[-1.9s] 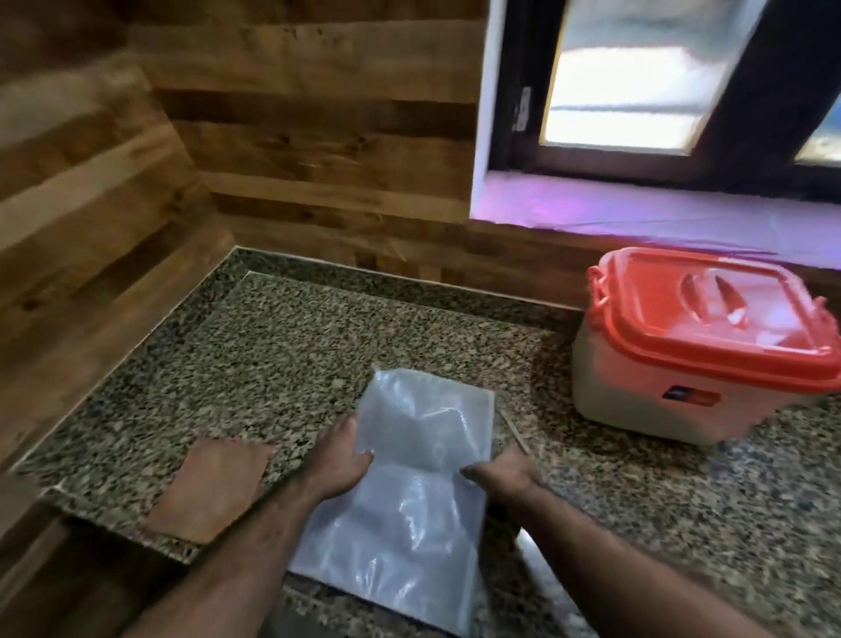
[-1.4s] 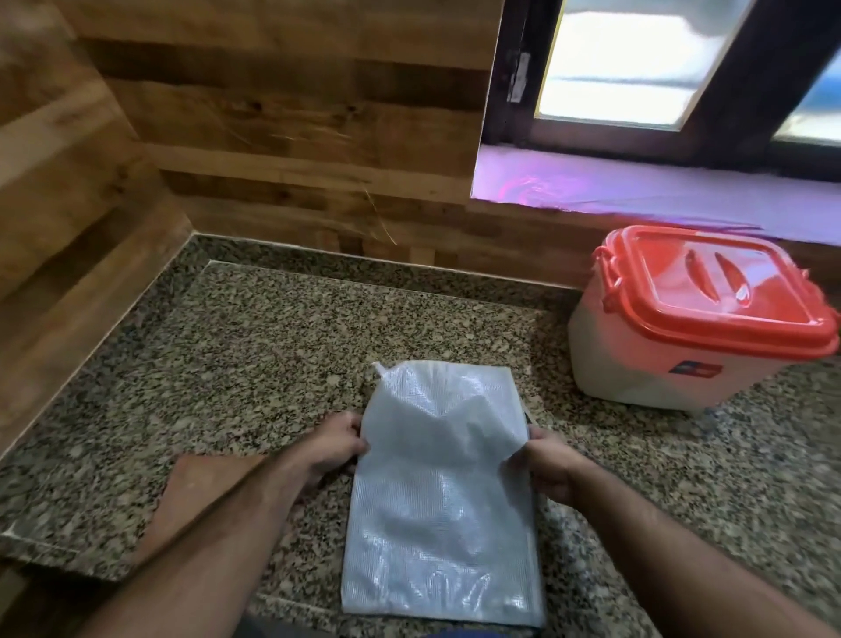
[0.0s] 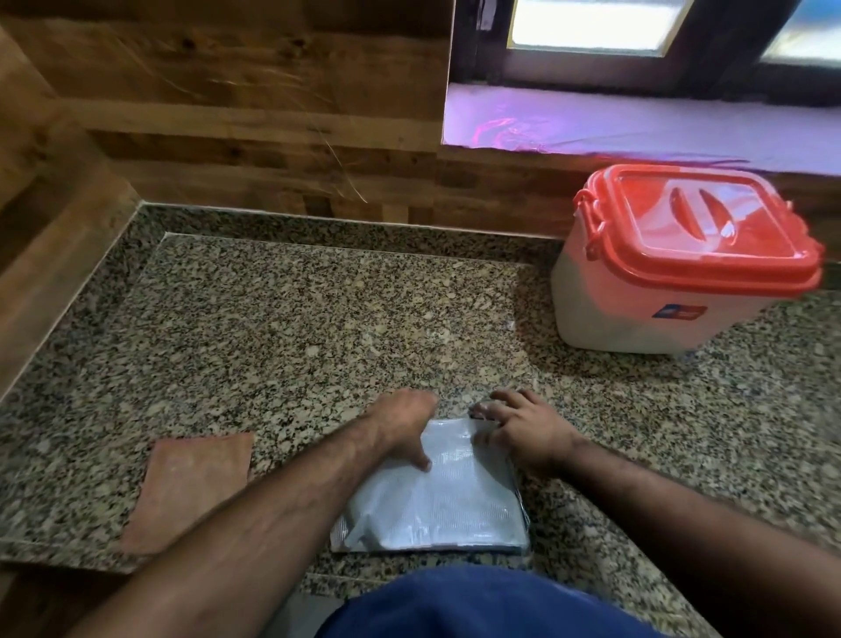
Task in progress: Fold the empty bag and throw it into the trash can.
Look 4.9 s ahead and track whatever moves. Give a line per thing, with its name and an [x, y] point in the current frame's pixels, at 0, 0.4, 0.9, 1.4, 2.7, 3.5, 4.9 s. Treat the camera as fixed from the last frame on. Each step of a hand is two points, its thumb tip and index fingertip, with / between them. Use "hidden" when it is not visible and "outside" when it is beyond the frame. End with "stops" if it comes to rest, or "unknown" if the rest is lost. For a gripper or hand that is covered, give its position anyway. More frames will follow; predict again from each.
white plastic bag: [440, 489] [428, 502] [421, 428] [442, 414] [422, 431] outside outside
left hand: [434, 465]/[432, 421] [411, 445]/[418, 426] [394, 390]/[399, 382] [394, 405]/[396, 380] [407, 448]/[365, 396] outside outside
right hand: [499, 457]/[486, 445] [513, 418]/[494, 393] [501, 384]/[522, 381] [483, 419]/[473, 382] [452, 417]/[445, 390] outside outside

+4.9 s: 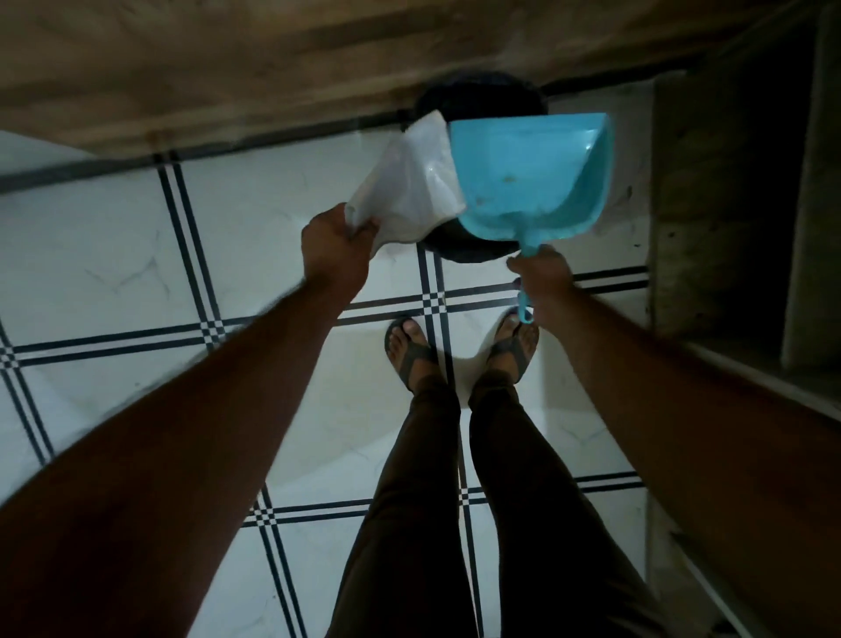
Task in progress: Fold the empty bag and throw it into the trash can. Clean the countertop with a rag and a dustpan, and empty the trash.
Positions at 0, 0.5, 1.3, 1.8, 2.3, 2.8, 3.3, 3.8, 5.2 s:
white plastic bag: [410, 184] [507, 200] [499, 201] [522, 210] [566, 228] [566, 228] hidden hidden hidden
blue plastic dustpan: [531, 178] [639, 205] [615, 208] [620, 220] [714, 195] outside outside outside outside
left hand: [376, 224]/[367, 224] [467, 207]/[466, 204] [493, 218]/[478, 181] unknown
right hand: [507, 265]/[515, 261] [592, 280]/[600, 273] [577, 272]/[582, 270] [586, 290]/[592, 284] [705, 315]/[716, 316] unknown

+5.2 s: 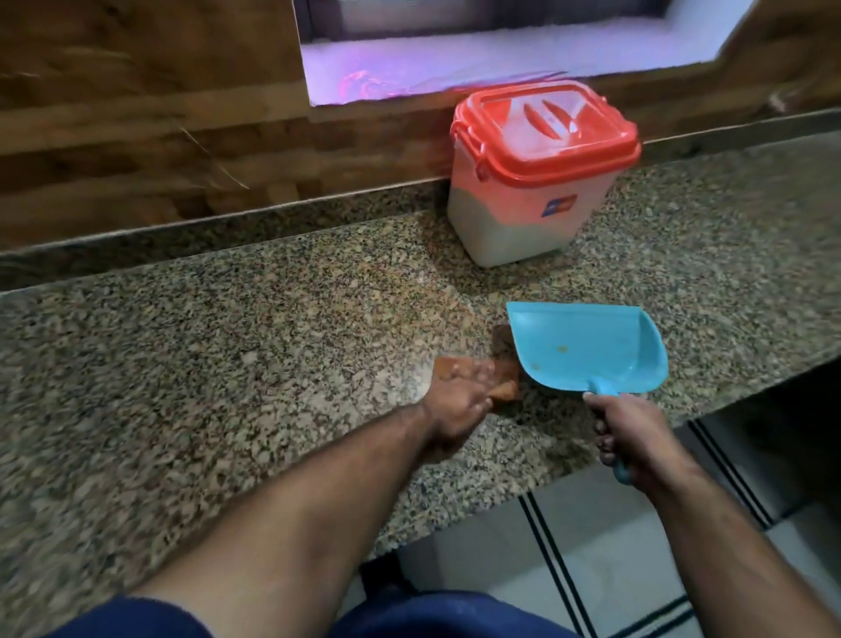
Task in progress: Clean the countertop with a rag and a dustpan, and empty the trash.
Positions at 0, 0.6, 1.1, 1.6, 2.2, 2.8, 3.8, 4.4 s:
blue plastic dustpan: [587, 347] [644, 496] [636, 564] [606, 573] [598, 542] [615, 530] [627, 538] [646, 539]
orange-brown rag: [478, 378] [447, 450] [412, 493] [348, 459] [597, 437] [638, 445] [554, 452] [585, 445]
left hand: [486, 399]/[499, 375] [429, 433]/[444, 424] [388, 488]/[411, 478] [345, 474]/[347, 474] [599, 436]/[597, 434] [628, 449]/[629, 438] [537, 472]/[545, 442] [580, 460]/[584, 420]
right hand: [587, 400]/[599, 405] [651, 548]/[662, 572] [663, 606]/outside [638, 612]/outside [627, 579]/[635, 618] [633, 557]/[640, 595] [657, 564]/[663, 602] [684, 565]/[686, 602]

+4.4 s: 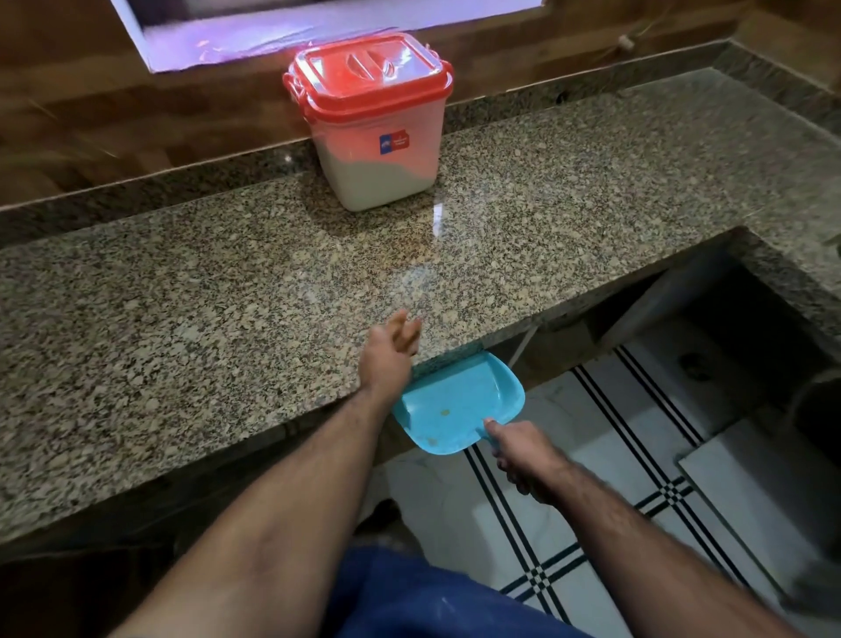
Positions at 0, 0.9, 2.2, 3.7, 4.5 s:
blue plastic dustpan: [460, 404] [494, 378] [502, 373] [479, 417] outside
orange-brown rag: [403, 332] [418, 301] [444, 303] [422, 406] outside
left hand: [406, 348]/[407, 314] [407, 305]/[411, 295] [445, 308]/[462, 302] [424, 411]/[424, 398] outside
right hand: [489, 419]/[490, 449] [532, 389]/[540, 417] [540, 377]/[548, 402] [524, 426]/[529, 452] outside

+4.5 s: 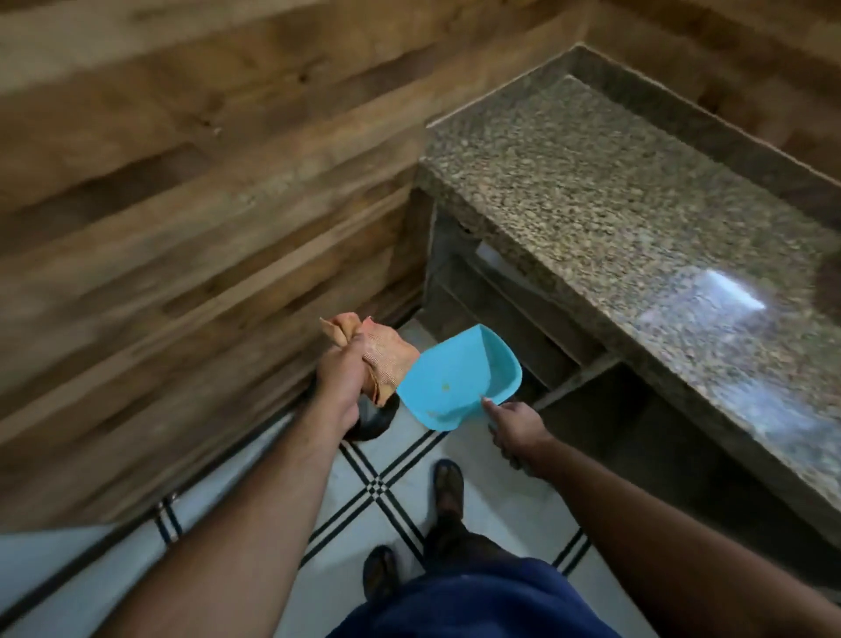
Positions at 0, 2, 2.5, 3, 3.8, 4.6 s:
blue plastic dustpan: [460, 379] [371, 393] [365, 405] stops
orange-brown rag: [377, 355] [308, 434] [314, 448] [313, 429] [461, 251] [611, 189]
left hand: [363, 334]/[373, 340] [299, 431]/[306, 430] [302, 444]/[309, 444] [302, 424]/[310, 424] [429, 253]/[401, 240] [586, 183]/[595, 180]
right hand: [485, 397]/[483, 427] [368, 429]/[384, 427] [369, 444]/[380, 443] [375, 427]/[387, 416] [469, 255]/[471, 239] [642, 193]/[641, 187]

